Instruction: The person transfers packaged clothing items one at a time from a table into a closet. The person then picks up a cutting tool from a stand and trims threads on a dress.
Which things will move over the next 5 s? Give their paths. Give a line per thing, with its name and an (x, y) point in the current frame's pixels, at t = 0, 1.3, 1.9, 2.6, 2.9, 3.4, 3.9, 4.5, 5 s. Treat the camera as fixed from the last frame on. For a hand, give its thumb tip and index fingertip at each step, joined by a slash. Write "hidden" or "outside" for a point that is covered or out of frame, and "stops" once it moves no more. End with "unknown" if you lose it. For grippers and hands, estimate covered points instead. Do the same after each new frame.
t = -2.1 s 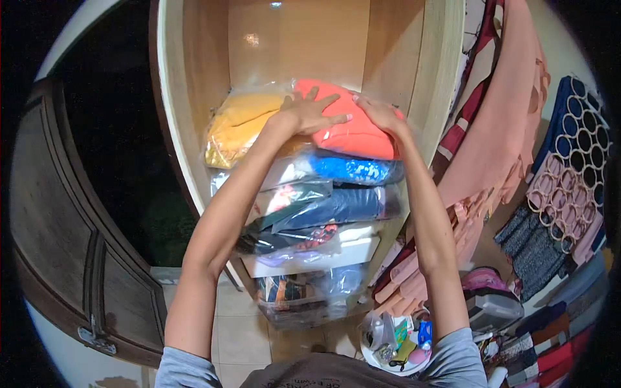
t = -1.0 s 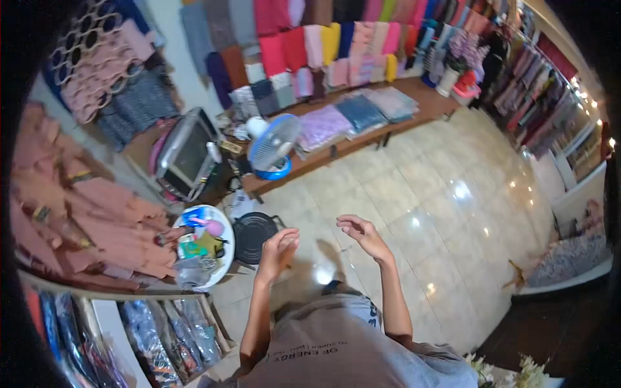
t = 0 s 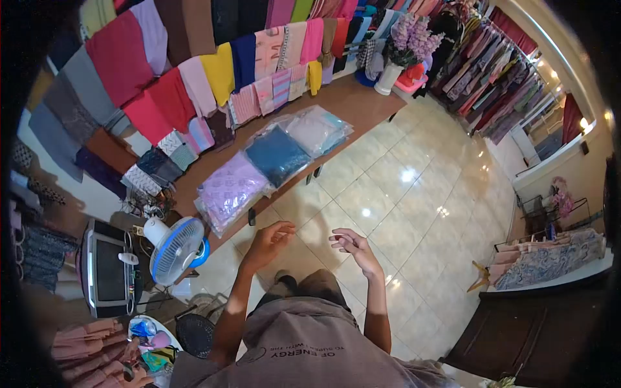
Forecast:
bagged off-white garment with turquoise patch: (316, 130) (317, 124) (318, 135) (354, 111) (395, 139) (410, 288) (364, 383) outside hidden
left hand: (290, 237)/(293, 226) (310, 115)/(304, 113) (312, 123)/(303, 124) (342, 96)/(342, 103) (387, 114)/(386, 122) (441, 255)/(432, 270) (397, 380)/(382, 381) outside unknown
right hand: (341, 241)/(335, 233) (330, 128)/(332, 130) (323, 129)/(328, 136) (374, 99)/(385, 105) (414, 136)/(422, 146) (411, 309)/(414, 324) outside outside unknown

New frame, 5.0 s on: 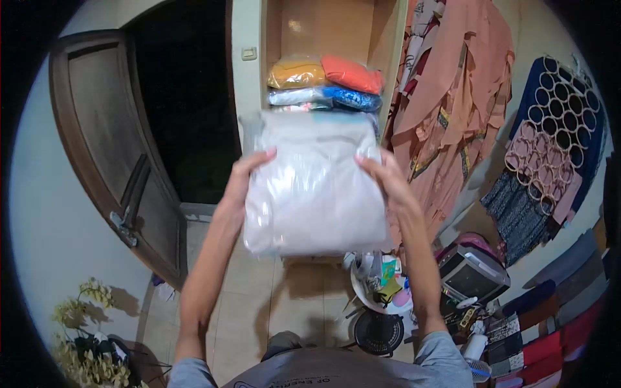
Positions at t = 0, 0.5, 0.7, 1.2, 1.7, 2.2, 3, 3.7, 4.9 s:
bagged off-white garment with turquoise patch: (315, 184) (341, 48) (350, 49) (348, 62) (349, 61) (520, 82) stops
left hand: (273, 152)/(282, 155) (321, 24)/(327, 30) (331, 29)/(338, 36) (348, 49)/(345, 48) (343, 51)/(343, 50) (356, 216)/(362, 219) outside outside unknown
right hand: (357, 159)/(353, 152) (365, 29)/(373, 27) (370, 38)/(374, 32) (351, 46)/(353, 51) (362, 54)/(362, 54) (360, 227)/(364, 222) outside unknown

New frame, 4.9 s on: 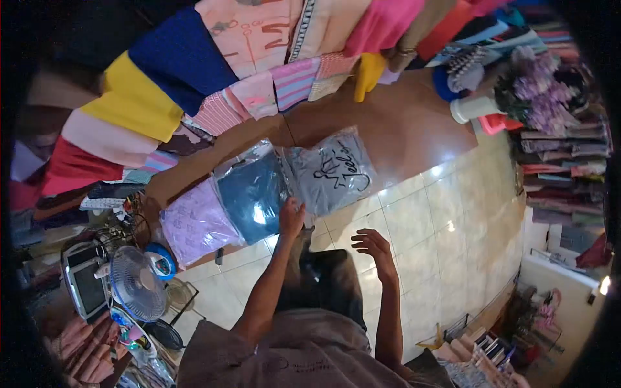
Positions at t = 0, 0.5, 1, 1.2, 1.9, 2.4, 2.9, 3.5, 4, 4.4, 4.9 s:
bagged light blue garment with black logo: (331, 173) (332, 173) (335, 163) (321, 171) (325, 167) (323, 206) outside outside hidden hidden hidden
left hand: (304, 204)/(293, 198) (296, 178)/(296, 182) (295, 178)/(296, 181) (275, 189)/(275, 192) (310, 176)/(309, 178) (310, 242)/(292, 235) outside outside unknown
right hand: (366, 238)/(359, 233) (376, 189)/(368, 189) (375, 159)/(370, 158) (354, 166)/(355, 164) (346, 162)/(345, 160) (369, 197)/(358, 188) (253, 370)/(229, 342) outside unknown

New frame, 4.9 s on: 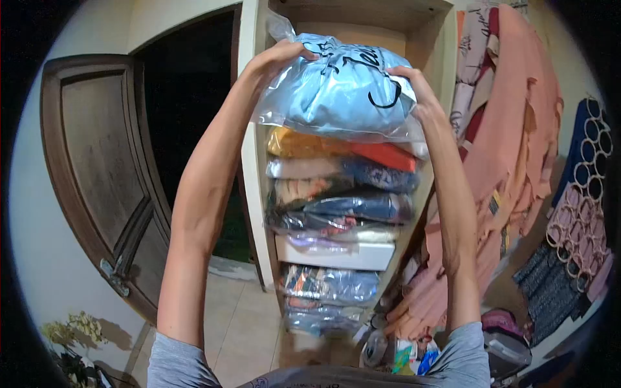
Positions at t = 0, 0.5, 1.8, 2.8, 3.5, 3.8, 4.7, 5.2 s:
bagged light blue garment with black logo: (344, 87) (323, 105) (295, 126) stops
left hand: (316, 58)/(318, 61) (309, 84)/(299, 78) (351, 354)/(367, 346) unknown
right hand: (388, 69)/(384, 69) (340, 85)/(347, 83) (366, 371)/(376, 357) unknown

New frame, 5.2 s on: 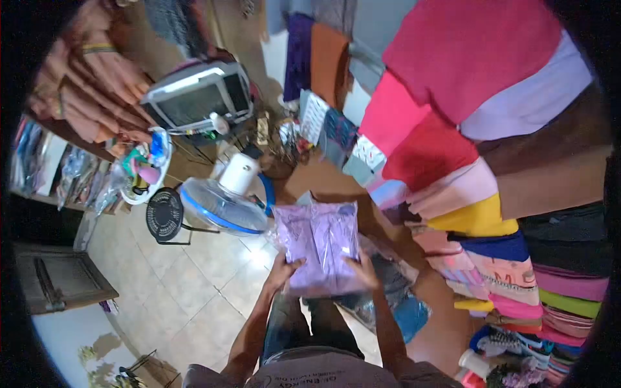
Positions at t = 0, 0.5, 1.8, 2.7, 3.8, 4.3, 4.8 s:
bagged lilac garment: (320, 247) (196, 306) hidden hidden hidden hidden hidden
left hand: (304, 262)/(300, 252) (183, 332)/(169, 305) unknown
right hand: (343, 261)/(349, 245) (216, 300)/(221, 280) unknown

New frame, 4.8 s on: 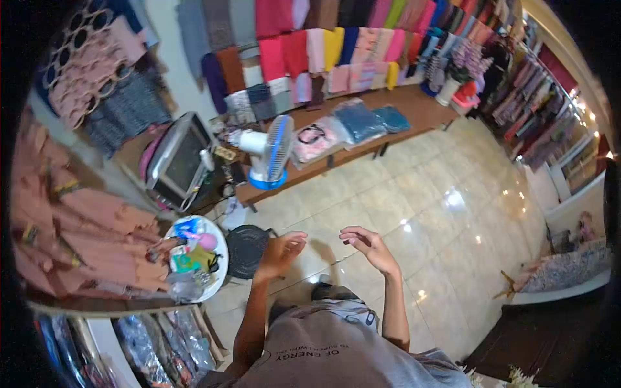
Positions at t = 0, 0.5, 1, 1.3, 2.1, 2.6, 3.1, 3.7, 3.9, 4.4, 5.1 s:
bagged pink floral garment with black logo: (314, 139) (314, 139) (314, 139) (314, 139) (313, 144) (319, 115) (307, 116) (278, 304) (207, 372) hidden hidden
left hand: (303, 243)/(304, 236) (345, 174)/(345, 172) (335, 107)/(335, 104) (325, 103)/(320, 103) (319, 145)/(317, 147) (322, 113)/(321, 115) (323, 119)/(304, 130) (304, 346)/(283, 363) outside unknown
right hand: (350, 238)/(344, 231) (374, 171)/(368, 168) (357, 105)/(352, 103) (334, 93)/(330, 95) (314, 137)/(309, 138) (334, 107)/(333, 111) (306, 96)/(292, 99) (224, 259)/(199, 275) (156, 319)/(137, 328) unknown

